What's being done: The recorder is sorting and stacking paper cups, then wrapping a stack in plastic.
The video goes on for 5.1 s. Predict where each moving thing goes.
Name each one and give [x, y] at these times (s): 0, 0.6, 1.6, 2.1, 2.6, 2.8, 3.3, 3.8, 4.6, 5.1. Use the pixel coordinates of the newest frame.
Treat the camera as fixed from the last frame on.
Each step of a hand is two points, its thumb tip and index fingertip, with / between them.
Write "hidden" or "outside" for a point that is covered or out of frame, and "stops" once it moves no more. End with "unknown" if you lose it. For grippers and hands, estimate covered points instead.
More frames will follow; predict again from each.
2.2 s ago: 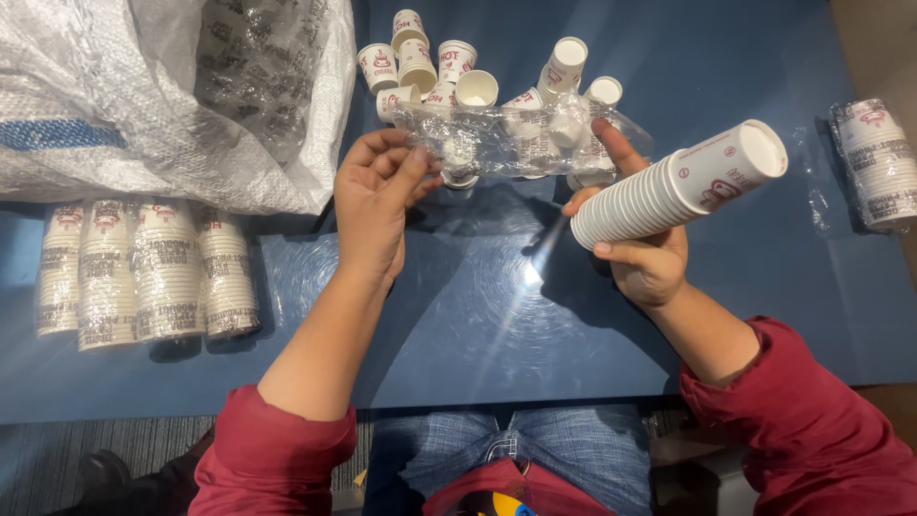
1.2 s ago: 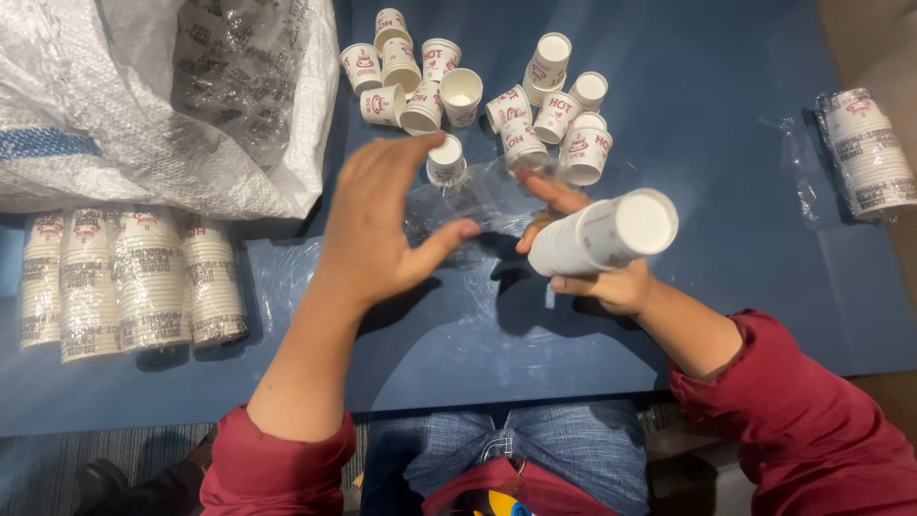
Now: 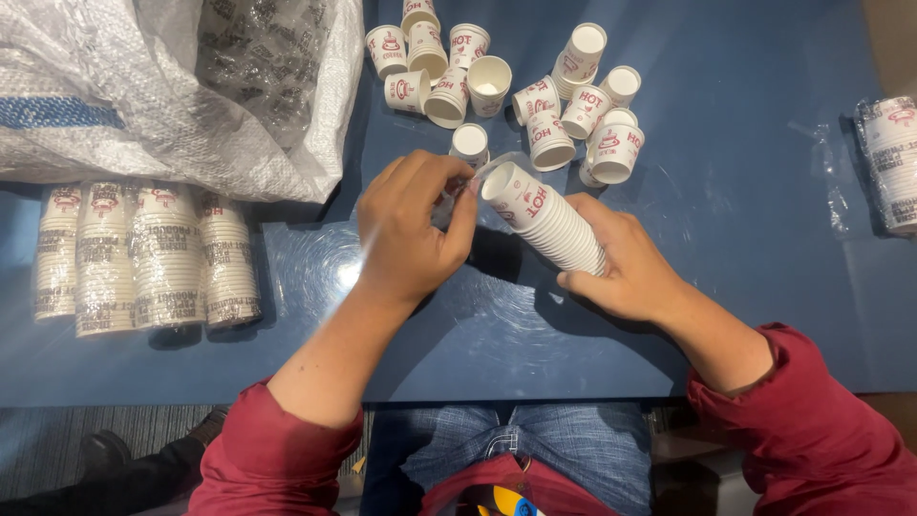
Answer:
tall stack of paper cups: [547, 221] [558, 227] [520, 334] [521, 332] [523, 330] [532, 312] [599, 295] [584, 335] [564, 406] [556, 379]
clear printed plastic sleeve: [458, 193] [440, 187] [432, 203] [449, 221] [465, 238] [467, 242] [477, 248] [456, 270] [442, 330] [453, 281]
left hand: [473, 183]/[464, 178] [480, 201]/[481, 182] [485, 222]/[483, 212] [517, 300]/[507, 284] [487, 283]/[506, 218] [495, 287]/[507, 228] [504, 295]/[514, 236] [554, 335]/[561, 298] [543, 412]/[561, 404] [485, 386]/[453, 387]
right hand: [563, 279]/[549, 215] [563, 272]/[558, 220] [561, 358]/[490, 268] [548, 354]/[515, 290] [555, 353]/[498, 260] [570, 339]/[518, 276] [620, 322]/[599, 275] [597, 352]/[583, 313] [569, 422]/[554, 353] [583, 386]/[555, 343]

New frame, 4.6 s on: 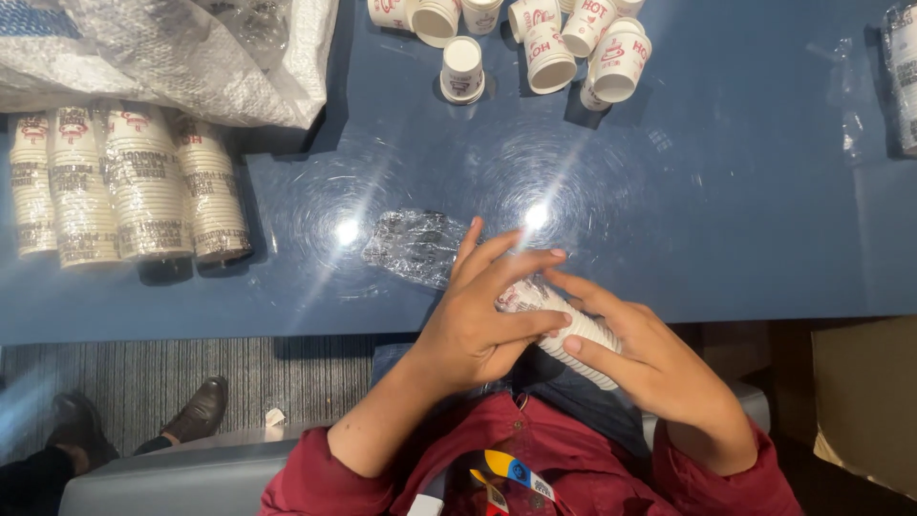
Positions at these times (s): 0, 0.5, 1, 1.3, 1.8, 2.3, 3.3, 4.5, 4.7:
tall stack of paper cups: [566, 330] [557, 305] [551, 322] [557, 313] [555, 303] [549, 302] [546, 300] [507, 352] [503, 343]
clear printed plastic sleeve: [437, 255] [447, 207] [434, 220] [430, 247] [439, 213] [442, 201] [430, 248] [423, 338] [417, 317]
left hand: [546, 335]/[565, 325] [484, 311]/[451, 313] [468, 258]/[465, 217] [462, 241]/[438, 234] [489, 288]/[432, 270] [476, 261]/[455, 247] [496, 305]/[495, 302] [502, 354]/[490, 304] [487, 364]/[489, 288]
right hand: [572, 345]/[556, 278] [586, 309]/[556, 269] [587, 321]/[547, 288] [590, 310]/[557, 276] [590, 301]/[562, 270] [579, 310]/[561, 273] [575, 312]/[557, 267] [574, 337]/[535, 290] [559, 325]/[526, 297]

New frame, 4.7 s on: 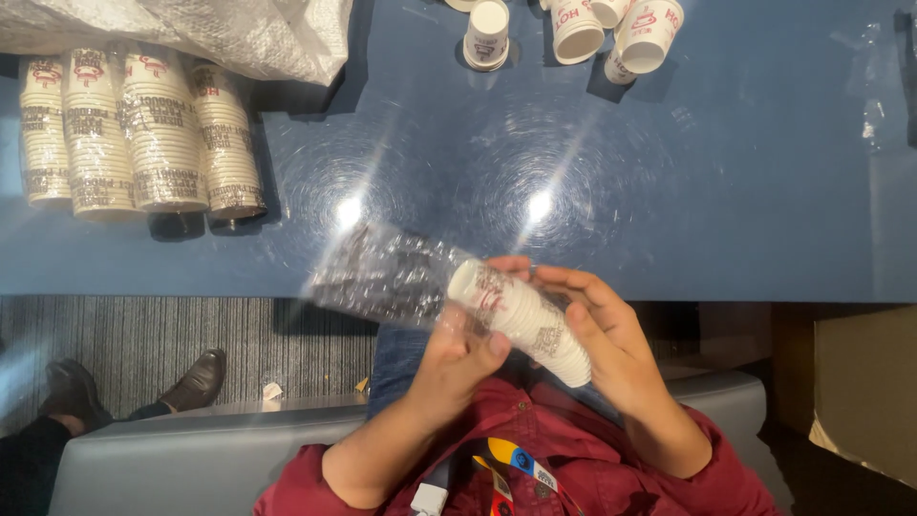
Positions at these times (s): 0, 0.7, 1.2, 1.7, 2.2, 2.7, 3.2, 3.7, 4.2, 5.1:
tall stack of paper cups: [520, 321] [523, 321] [530, 325] [512, 310] [536, 316] [521, 317] [527, 302] [499, 267] [558, 295] [321, 306]
clear printed plastic sleeve: [434, 291] [467, 279] [484, 286] [479, 269] [516, 277] [521, 314] [533, 312] [502, 284] [558, 291] [318, 298]
left hand: [507, 340]/[509, 266] [516, 311]/[509, 238] [554, 344]/[564, 287] [532, 318]/[542, 277] [579, 361]/[588, 331] [517, 299]/[508, 244] [565, 340]/[550, 284] [500, 285]/[489, 238] [572, 371]/[518, 243] [363, 377]/[340, 356]
right hand: [578, 306]/[543, 279] [621, 303]/[564, 272] [634, 299]/[547, 278] [602, 389]/[561, 271] [535, 360]/[568, 292] [545, 355]/[569, 324] [545, 331]/[571, 337] [545, 363]/[559, 357] [541, 344]/[615, 310] [404, 399]/[404, 321]

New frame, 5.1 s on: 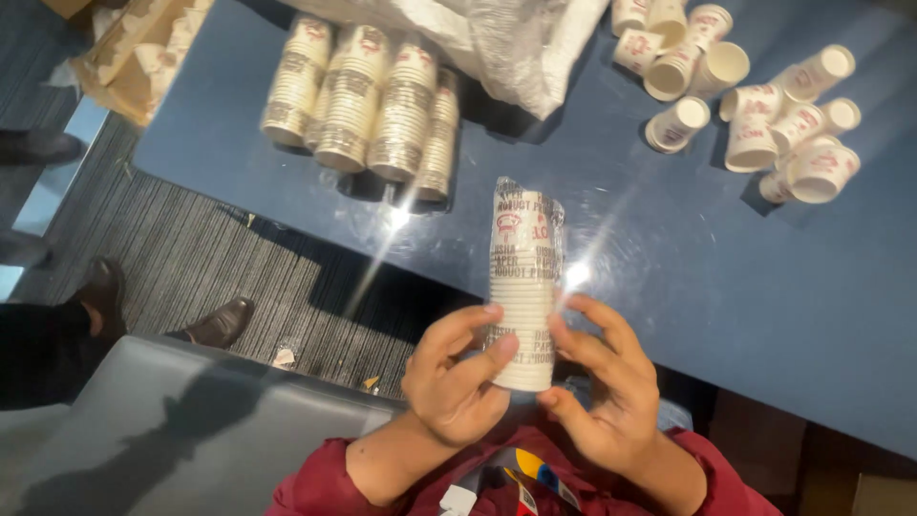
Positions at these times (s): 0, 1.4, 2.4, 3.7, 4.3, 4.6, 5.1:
tall stack of paper cups: [524, 290] [262, 117] outside stops
clear printed plastic sleeve: [524, 282] [262, 117] outside stops
white paper cup with red print: [822, 171] [822, 171] [822, 171] [800, 159] [773, 180] [750, 209] [723, 226]
left hand: [501, 365]/[509, 338] [260, 175]/[238, 133] [597, 195]/[580, 161] [777, 190]/[806, 120] [745, 205]/[812, 154] [724, 232]/[735, 208] [689, 248]/[700, 224]
right hand: [541, 393]/[557, 326] [286, 231]/[263, 131] [735, 183]/[747, 142] [752, 211]/[791, 200] [739, 222]/[768, 177] [724, 252]/[752, 190] [700, 259]/[729, 198]

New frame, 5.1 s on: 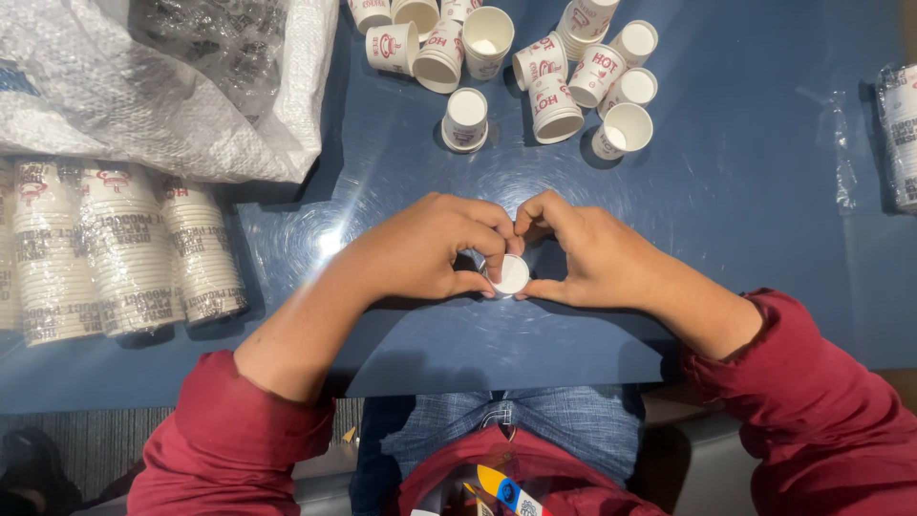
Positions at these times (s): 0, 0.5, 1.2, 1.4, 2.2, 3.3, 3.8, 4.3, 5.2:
white paper cup with red print: [555, 112] [555, 112] [527, 153] [511, 142] [609, 153] [556, 196] [548, 233] [541, 206] [540, 255]
white paper cup with red print: hidden hidden hidden hidden [516, 155] [527, 108] stops
left hand: [489, 300]/[489, 274] [468, 152]/[440, 131] [525, 176]/[493, 130] [520, 178]/[486, 116] [505, 182]/[484, 142] [528, 267]/[496, 192] [496, 312]/[503, 214] [524, 232]/[527, 180] [527, 278]/[533, 248]
right hand: [517, 297]/[521, 225] [567, 167]/[587, 145] [551, 156]/[564, 165] [543, 171]/[550, 168] [595, 153]/[615, 108] [565, 218]/[565, 155] [561, 249]/[554, 177] [558, 231]/[582, 182] [566, 272]/[563, 216]

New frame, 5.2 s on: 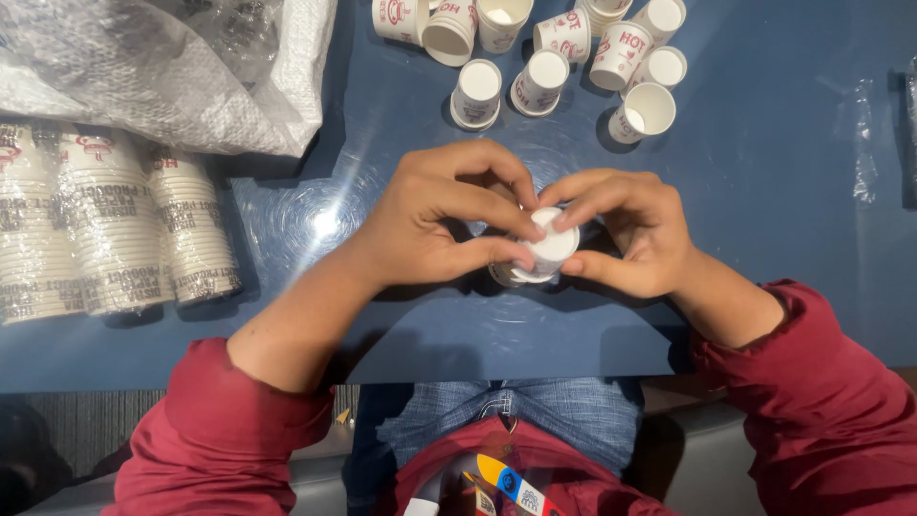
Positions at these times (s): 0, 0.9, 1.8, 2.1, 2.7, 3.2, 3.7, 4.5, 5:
white paper cup with red print: [546, 239] [522, 264] [507, 262] stops
white paper cup with red print: [540, 82] [540, 82] [540, 82] [535, 86] [549, 114] [549, 117] [641, 96] [582, 132] [564, 110]
white paper cup with red print: hidden hidden hidden hidden hidden hidden [523, 105] [531, 105] [519, 76]
left hand: [531, 262]/[539, 232] [506, 292]/[510, 261] [520, 161]/[507, 105] [515, 158]/[515, 105] [534, 175]/[511, 109] [525, 158]/[497, 124] [495, 129]/[471, 116] [470, 110]/[444, 117] [468, 111]/[450, 123]
right hand: [572, 257]/[571, 197] [544, 275]/[544, 258] [540, 158]/[545, 83] [530, 152]/[533, 101] [552, 128]/[585, 93] [551, 138]/[586, 100] [635, 110]/[677, 66] [522, 132]/[551, 80] [529, 106]/[572, 50]

